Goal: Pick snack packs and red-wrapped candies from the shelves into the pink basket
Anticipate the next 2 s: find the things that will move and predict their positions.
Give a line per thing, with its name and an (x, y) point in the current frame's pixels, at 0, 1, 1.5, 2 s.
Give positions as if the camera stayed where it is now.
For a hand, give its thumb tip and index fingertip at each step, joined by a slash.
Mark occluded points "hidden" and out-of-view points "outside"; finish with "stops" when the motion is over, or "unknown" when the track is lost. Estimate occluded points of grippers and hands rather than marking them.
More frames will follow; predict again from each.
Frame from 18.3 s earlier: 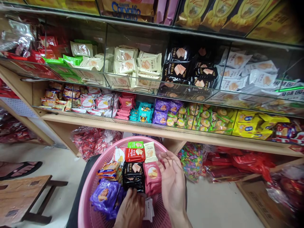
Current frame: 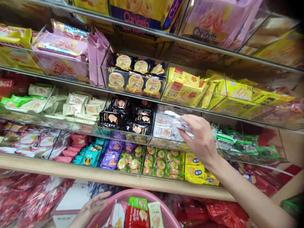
third bunch of white snack packs: (180, 122) outside outside outside
right hand: (182, 131)/(182, 118) outside unknown

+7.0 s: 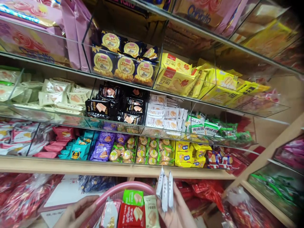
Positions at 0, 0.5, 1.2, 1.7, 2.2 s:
pink plastic basket: (131, 217) outside stops
fourth bunch of white snack packs: (165, 189) (144, 220) (141, 214) (143, 216) (143, 213)
left hand: (96, 205)/(98, 197) (140, 202)/(141, 185) (134, 201)/(136, 185) (137, 206)/(141, 193) (143, 217)/(136, 193)
right hand: (170, 186)/(164, 183) (153, 218)/(146, 201) (153, 208)/(143, 206) (155, 208)/(145, 206) (155, 210)/(141, 200)

